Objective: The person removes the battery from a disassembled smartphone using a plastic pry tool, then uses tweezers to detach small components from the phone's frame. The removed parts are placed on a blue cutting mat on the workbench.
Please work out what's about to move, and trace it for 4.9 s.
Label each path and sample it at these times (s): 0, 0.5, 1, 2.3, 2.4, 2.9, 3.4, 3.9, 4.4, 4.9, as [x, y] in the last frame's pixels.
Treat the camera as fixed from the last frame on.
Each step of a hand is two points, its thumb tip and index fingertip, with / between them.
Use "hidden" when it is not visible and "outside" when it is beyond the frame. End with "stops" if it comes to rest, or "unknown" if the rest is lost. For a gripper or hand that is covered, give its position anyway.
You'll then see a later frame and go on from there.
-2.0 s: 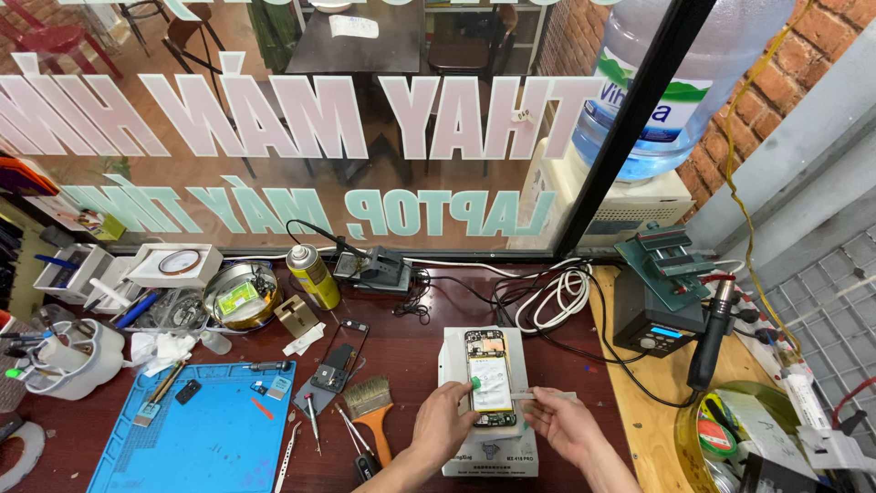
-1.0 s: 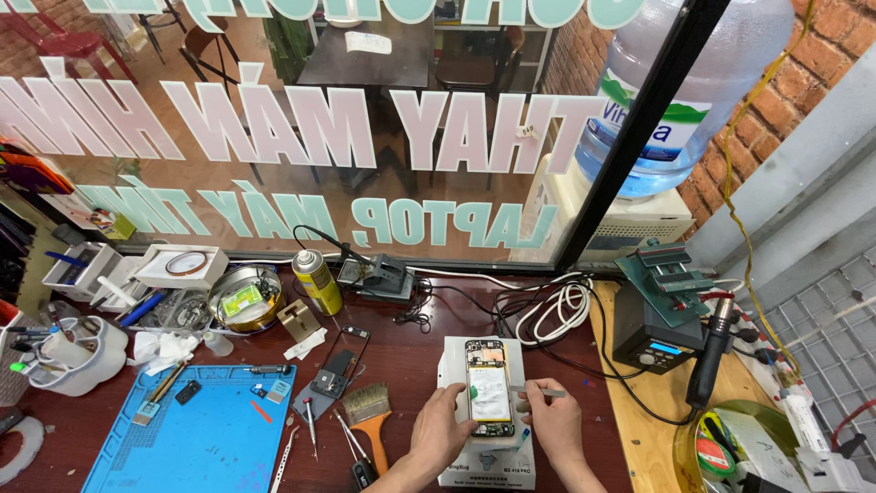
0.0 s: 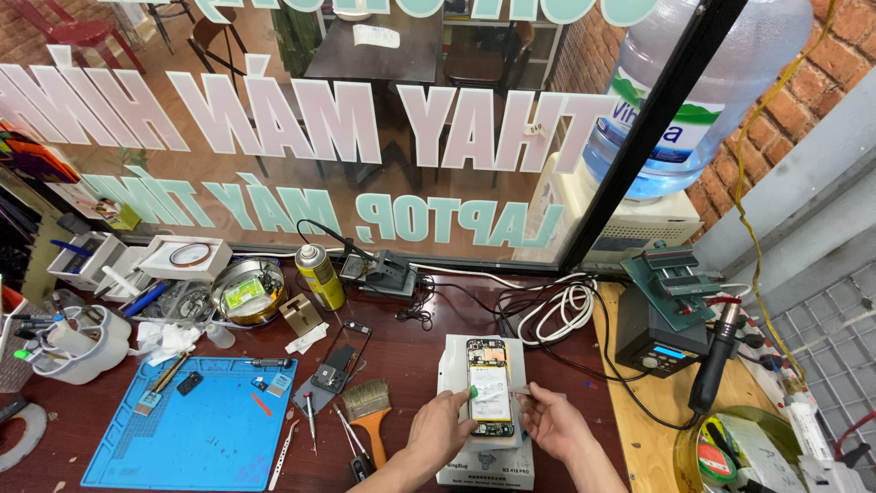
thin flat pry tool: [537, 393] [531, 397] [541, 391] [541, 408] [545, 408] [542, 403] [523, 403] stops
right hand: [534, 385]/[527, 388] [533, 385]/[525, 389] [541, 380]/[526, 389] [533, 407]/[523, 403] [541, 406]/[535, 404] [538, 408]/[549, 405] [532, 427]/[518, 406] [527, 417]/[519, 407] [528, 408]/[529, 409] [527, 413]/[515, 397]

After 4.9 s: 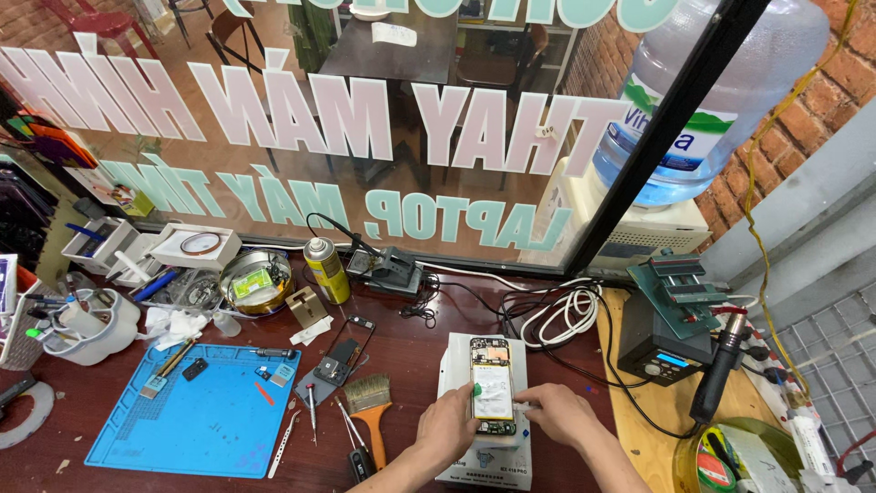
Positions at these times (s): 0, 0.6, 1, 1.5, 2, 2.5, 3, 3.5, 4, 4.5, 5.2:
opened smartphone with white battery: [491, 386] [491, 386] [493, 384] [511, 391] [498, 395] [487, 411] [478, 436] [487, 398] [480, 403] [498, 393] [520, 394]
thin flat pry tool: [524, 404] [521, 400] [523, 407] [548, 396] [539, 400] [577, 417] [559, 411] [541, 406] [523, 400] [543, 380] [561, 380]
left hand: [476, 424]/[469, 384] [489, 393]/[465, 389] [477, 384]/[468, 384] [491, 385]/[487, 388] [455, 377]/[491, 390] [468, 411]/[479, 405] [481, 413]/[476, 407] [457, 351]/[434, 309] [470, 398]/[478, 385] [469, 379]/[462, 364] [459, 407]/[461, 380]
right hand: [527, 415]/[515, 399] [508, 407]/[518, 400] [516, 411]/[521, 408] [532, 399]/[523, 391] [523, 407]/[517, 394] [575, 402]/[549, 401] [516, 402]/[509, 394] [510, 405]/[503, 398] [497, 403]/[514, 385] [523, 385]/[519, 390] [543, 383]/[540, 390]

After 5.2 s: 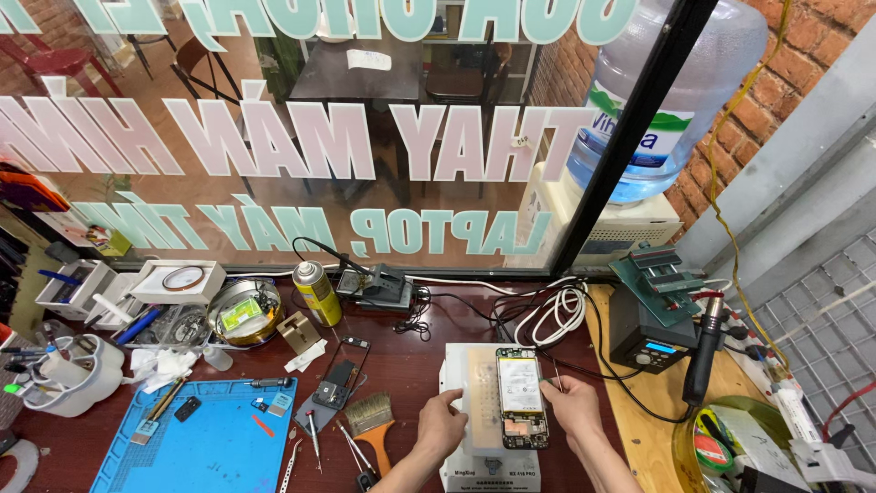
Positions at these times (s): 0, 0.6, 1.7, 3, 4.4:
opened smartphone with white battery: [520, 397] [499, 405] stops
thin flat pry tool: [558, 378] [534, 384] [534, 376] [537, 375] [574, 491]
left hand: [462, 416]/[461, 389] [492, 430]/[483, 392] [493, 434]/[493, 413] [536, 438]/[512, 417] [461, 413]/[459, 378]
right hand: [541, 383]/[540, 390] [513, 394]/[525, 379] [527, 385]/[523, 379] [527, 368]/[517, 367] [582, 479]/[555, 474]

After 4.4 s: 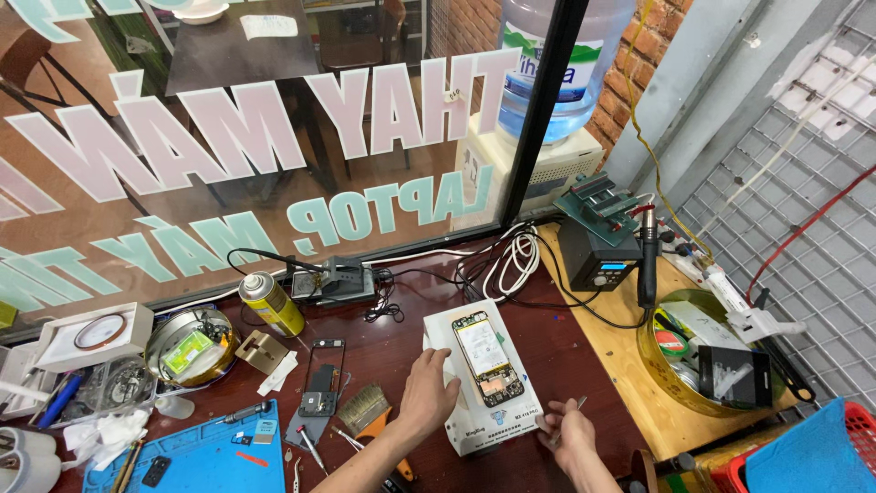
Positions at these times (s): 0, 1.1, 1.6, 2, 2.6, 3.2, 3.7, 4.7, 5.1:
thin flat pry tool: [569, 415] [521, 328] [515, 326] [530, 331] [533, 356] [520, 354] [530, 345] [526, 357] [528, 363]
left hand: [456, 382]/[445, 349] [477, 383]/[459, 354] [478, 385]/[453, 349] [480, 385]/[456, 353] [476, 381]/[467, 362] [470, 382]/[463, 364] [473, 385]/[467, 367] [472, 385]/[465, 379] [479, 385]/[463, 379]
right hand: [574, 403]/[549, 406] [508, 328]/[498, 327] [502, 328]/[496, 327] [518, 331]/[509, 329] [520, 356]/[512, 357] [511, 356]/[507, 357] [512, 346]/[506, 348] [518, 357]/[515, 359] [520, 359]/[518, 362]

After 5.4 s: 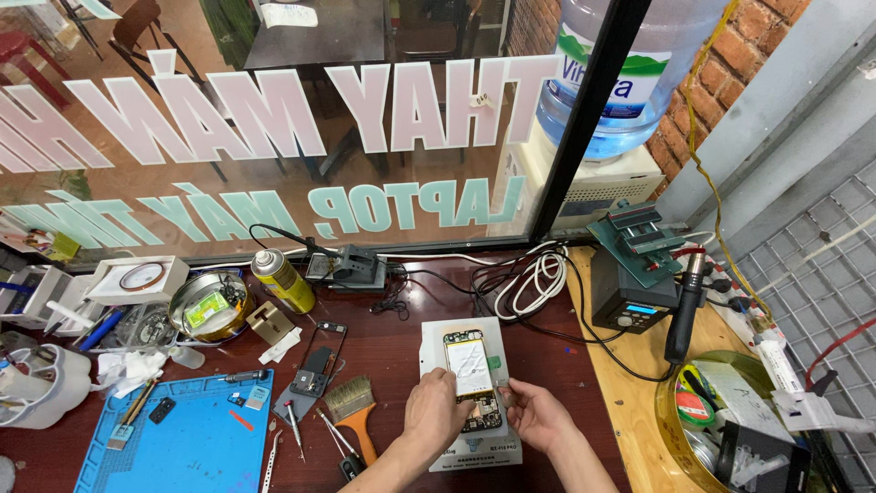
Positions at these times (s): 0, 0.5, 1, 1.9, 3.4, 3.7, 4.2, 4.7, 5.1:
thin flat pry tool: [513, 392] [528, 360] [517, 348] [503, 342] [519, 355] [503, 362] stops
left hand: [469, 407]/[452, 389] [473, 402]/[455, 367] [470, 387]/[454, 360] [470, 382]/[455, 363] [464, 384]/[448, 374] [464, 383]/[448, 372] [459, 379]/[448, 370] [451, 380]/[449, 370] [443, 383]/[447, 377]
right hand: [513, 379]/[505, 387] [511, 359]/[511, 361] [503, 347]/[507, 351] [493, 344]/[499, 347] [510, 350]/[505, 357] stops

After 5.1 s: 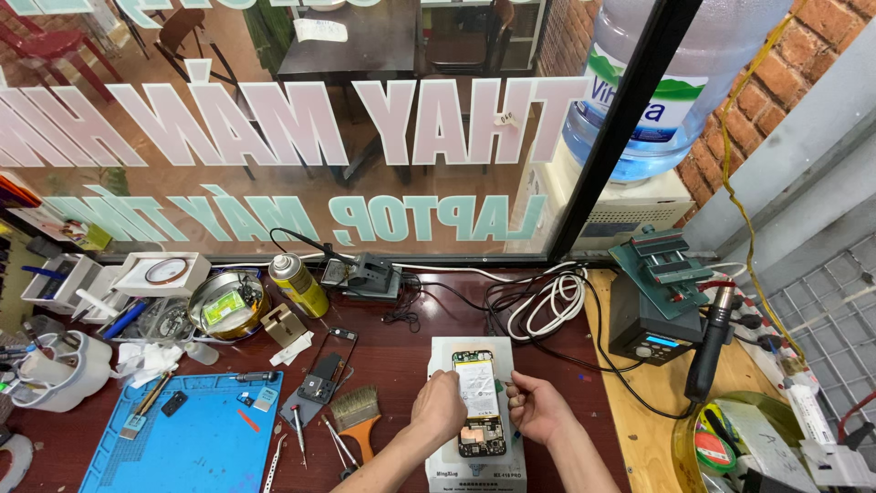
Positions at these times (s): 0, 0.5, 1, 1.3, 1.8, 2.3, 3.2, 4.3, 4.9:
thin flat pry tool: [509, 382] [536, 373] [533, 396] [533, 398] [532, 398] [529, 394] [515, 399] [522, 391] [522, 393]
left hand: [449, 399]/[454, 393] [465, 400]/[457, 390] [464, 401]/[456, 390] [464, 400]/[456, 389] [465, 401]/[455, 386] [467, 403]/[455, 388] [475, 406]/[459, 387] outside/[472, 486] [486, 457]/[486, 449]
right hand: [514, 371]/[517, 382] [528, 370]/[525, 372] [523, 394]/[517, 392] [519, 397]/[514, 395] [523, 394]/[515, 393] [522, 384]/[520, 379] [521, 390]/[515, 386] [520, 380]/[513, 387] [521, 380]/[513, 387]

